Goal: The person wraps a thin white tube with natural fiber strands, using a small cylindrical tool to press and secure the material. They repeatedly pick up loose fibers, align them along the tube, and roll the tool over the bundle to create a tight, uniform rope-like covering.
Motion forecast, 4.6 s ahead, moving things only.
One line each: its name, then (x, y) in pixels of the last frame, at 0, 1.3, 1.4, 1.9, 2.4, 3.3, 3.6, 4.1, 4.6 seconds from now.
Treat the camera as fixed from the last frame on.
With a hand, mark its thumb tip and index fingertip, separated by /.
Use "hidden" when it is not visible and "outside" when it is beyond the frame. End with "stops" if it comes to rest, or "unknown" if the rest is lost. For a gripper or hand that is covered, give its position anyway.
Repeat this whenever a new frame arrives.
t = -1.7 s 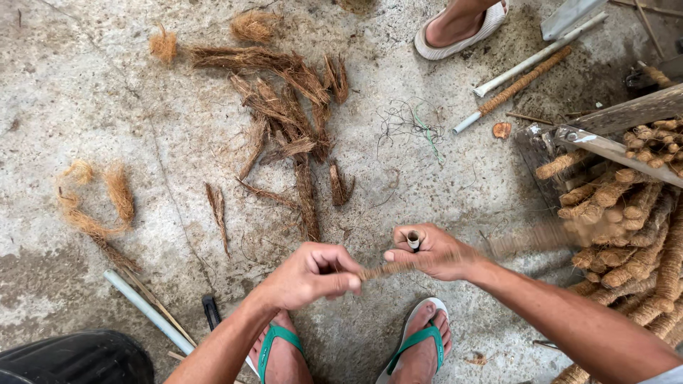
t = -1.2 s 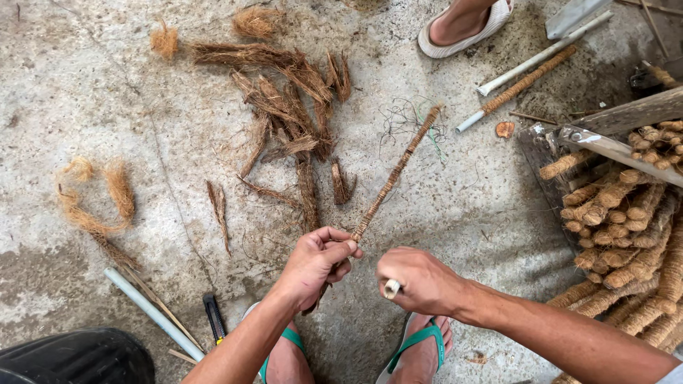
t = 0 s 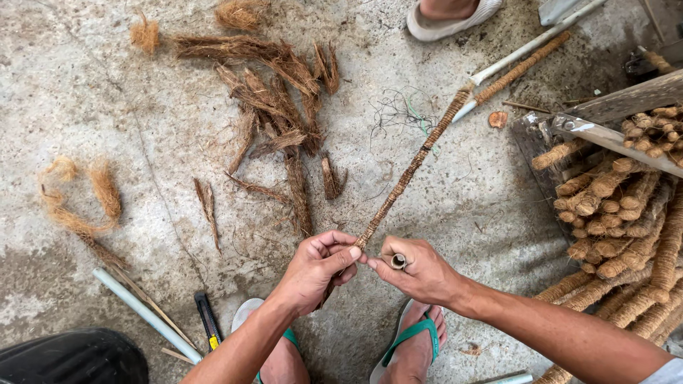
thin fiber-wrapped stick: (397, 191) (378, 275) (414, 285) (404, 194) (392, 200) (403, 156) (403, 155) (447, 302) (468, 137)
short white tube thread spool: (398, 261) (395, 292) (404, 270) (417, 252) (402, 310) (425, 224) (400, 259) (424, 242) (426, 216)
left hand: (355, 249)/(357, 245) (371, 277)/(365, 279) (371, 288)/(368, 288) (362, 253)/(360, 247) (359, 248)/(358, 246) (358, 228)/(359, 224) (364, 206)/(359, 202) (366, 269)/(368, 274) (388, 198)/(383, 188)
right hand: (373, 268)/(394, 269) (387, 281)/(398, 280) (395, 271)/(406, 266) (391, 262)/(410, 273) (393, 308)/(406, 300) (395, 233)/(422, 240) (386, 257)/(398, 256) (401, 250)/(429, 241) (399, 213)/(404, 227)

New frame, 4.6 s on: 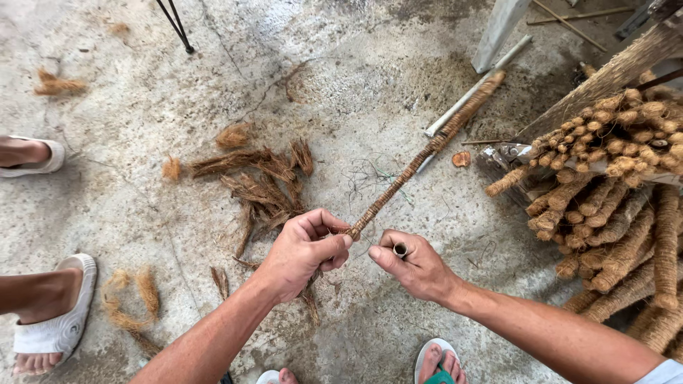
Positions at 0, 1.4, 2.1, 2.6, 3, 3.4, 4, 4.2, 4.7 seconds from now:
thin fiber-wrapped stick: (401, 179) (381, 184) (436, 262) (453, 282) (380, 204) (397, 255) (421, 240) (391, 216) (396, 210)
short white tube thread spool: (400, 251) (390, 264) (378, 305) (395, 265) (387, 293) (379, 316) (392, 274) (388, 283) (377, 311)
left hand: (349, 239)/(346, 233) (341, 240)/(337, 236) (341, 274)/(346, 281) (352, 298)/(354, 295) (345, 251)/(342, 247) (344, 278)/(348, 279) (346, 284)/(344, 279) (343, 263)/(340, 256) (349, 310)/(353, 310)
right hand: (372, 251)/(386, 264) (364, 270)/(386, 276) (364, 286)/(382, 290) (372, 280)/(393, 284) (366, 293)/(386, 299) (373, 304)/(387, 300) (371, 279)/(376, 288) (368, 286)/(385, 297) (372, 307)/(380, 300)

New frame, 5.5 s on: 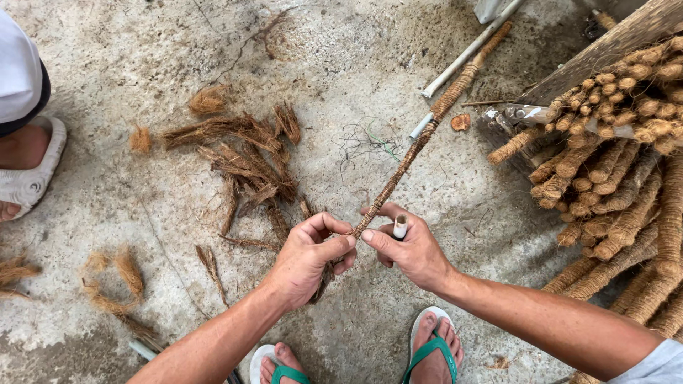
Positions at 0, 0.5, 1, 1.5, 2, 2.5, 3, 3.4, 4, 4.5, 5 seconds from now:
thin fiber-wrapped stick: (400, 172) (407, 166) (424, 158) (426, 161) (424, 163) (424, 161) (423, 154) (425, 149) (433, 143) (429, 145) (426, 151)
short white tube thread spool: (400, 227) (409, 217) (428, 201) (433, 199) (434, 199) (430, 204) (424, 209) (419, 211) (420, 211) (417, 212) (417, 216)
left hand: (350, 239)/(346, 234) (343, 233)/(355, 230) (336, 253)/(344, 220) (341, 250)/(343, 236) (350, 254)/(354, 240) (344, 240)/(350, 228) (368, 249)/(367, 238) (369, 241)/(364, 235) (370, 232)/(365, 229) stops
right hand: (368, 234)/(365, 223) (374, 222)/(371, 227) (394, 205)/(387, 209) (399, 200)/(394, 208) (403, 201)/(396, 207) (395, 206)/(394, 216) (386, 214)/(388, 224) (382, 214)/(386, 226) (384, 209)/(388, 227) stops

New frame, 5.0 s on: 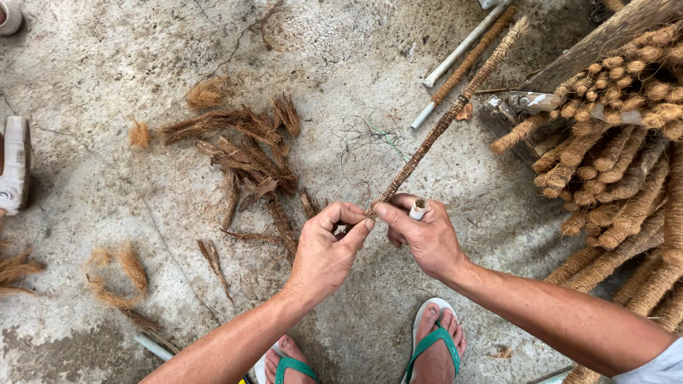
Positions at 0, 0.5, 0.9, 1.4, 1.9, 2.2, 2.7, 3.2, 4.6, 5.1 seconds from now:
thin fiber-wrapped stick: (427, 144) (434, 151) (442, 148) (425, 150) (404, 172) (430, 226) (450, 329) (410, 197) (428, 191) (455, 211)
short white tube thread spool: (417, 210) (416, 211) (417, 207) (413, 217) (397, 278) (404, 268) (412, 242) (401, 282) (406, 270) (395, 292)
left hand: (372, 224)/(365, 226) (368, 224)/(359, 221) (367, 222)/(365, 213) (365, 221)/(361, 221) (351, 221)/(349, 224) (359, 252)/(358, 248) (353, 298)/(351, 300) (355, 240)/(354, 241) (365, 245)/(364, 246) (361, 276)/(357, 281)
right hand: (384, 208)/(387, 226) (377, 215)/(380, 222) (378, 213)/(383, 223) (387, 213)/(383, 211) (374, 271)/(398, 269) (388, 257)/(403, 255) (392, 264)/(420, 254) (379, 286)/(401, 284) (378, 270)/(396, 279) (382, 280)/(393, 282)

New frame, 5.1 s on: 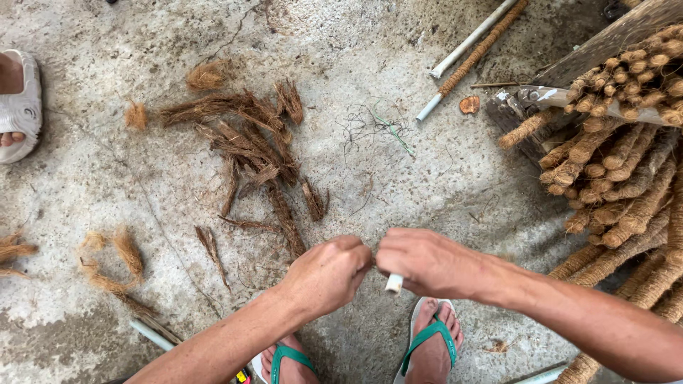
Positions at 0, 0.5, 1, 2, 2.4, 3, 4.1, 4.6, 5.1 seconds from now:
thin fiber-wrapped stick: (460, 204) (492, 230) (407, 179) (459, 338) (436, 186) (422, 184) (421, 159) (448, 157) (442, 157)
short white tube thread spool: (395, 283) (421, 235) (396, 283) (416, 254) (419, 236) (412, 291) (431, 217) (439, 206) (441, 206)
left hand: (361, 266)/(357, 271) (370, 271)/(370, 266) (359, 231)/(355, 229) (361, 310)/(366, 307) (358, 256)/(363, 245) (364, 243)/(364, 235) (363, 235)/(359, 222) (363, 230)/(368, 219) (365, 238)/(376, 228)
right hand: (382, 271)/(394, 273) (392, 255)/(412, 262) (381, 279)/(399, 276) (391, 275)/(423, 260) (390, 243)/(405, 259) (382, 256)/(409, 269) (392, 222)/(403, 206) (399, 206)/(389, 202) (401, 207)/(390, 204)

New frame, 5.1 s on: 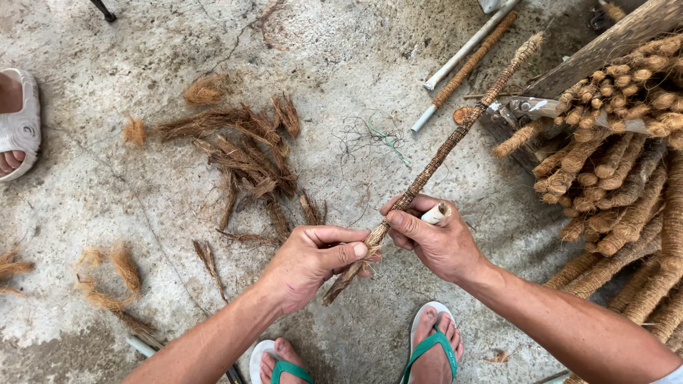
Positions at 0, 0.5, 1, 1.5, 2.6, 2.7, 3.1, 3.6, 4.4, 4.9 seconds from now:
thin fiber-wrapped stick: (434, 165) (432, 162) (425, 167) (424, 173) (395, 165) (386, 170) (392, 165) (397, 227) (490, 233) (395, 219)
short white tube thread spool: (435, 214) (424, 221) (420, 221) (418, 226) (417, 225) (419, 230) (400, 287) (389, 299) (412, 252) (378, 322)
left hand: (361, 248)/(371, 238) (363, 251)/(357, 249) (364, 246)/(358, 223) (366, 248)/(370, 260) (355, 232)/(361, 236) (353, 229)/(359, 233) (349, 225)/(349, 219) (336, 266)/(349, 255) (359, 285)/(361, 285) (336, 263)/(342, 265)
right hand: (396, 216)/(385, 214) (385, 222)/(375, 222) (383, 220)/(375, 222) (381, 224)/(374, 225) (388, 219)/(378, 208) (387, 222)/(380, 222) (365, 280)/(397, 275) (382, 279)/(391, 283) (385, 268)/(406, 276) (382, 310)/(389, 307)

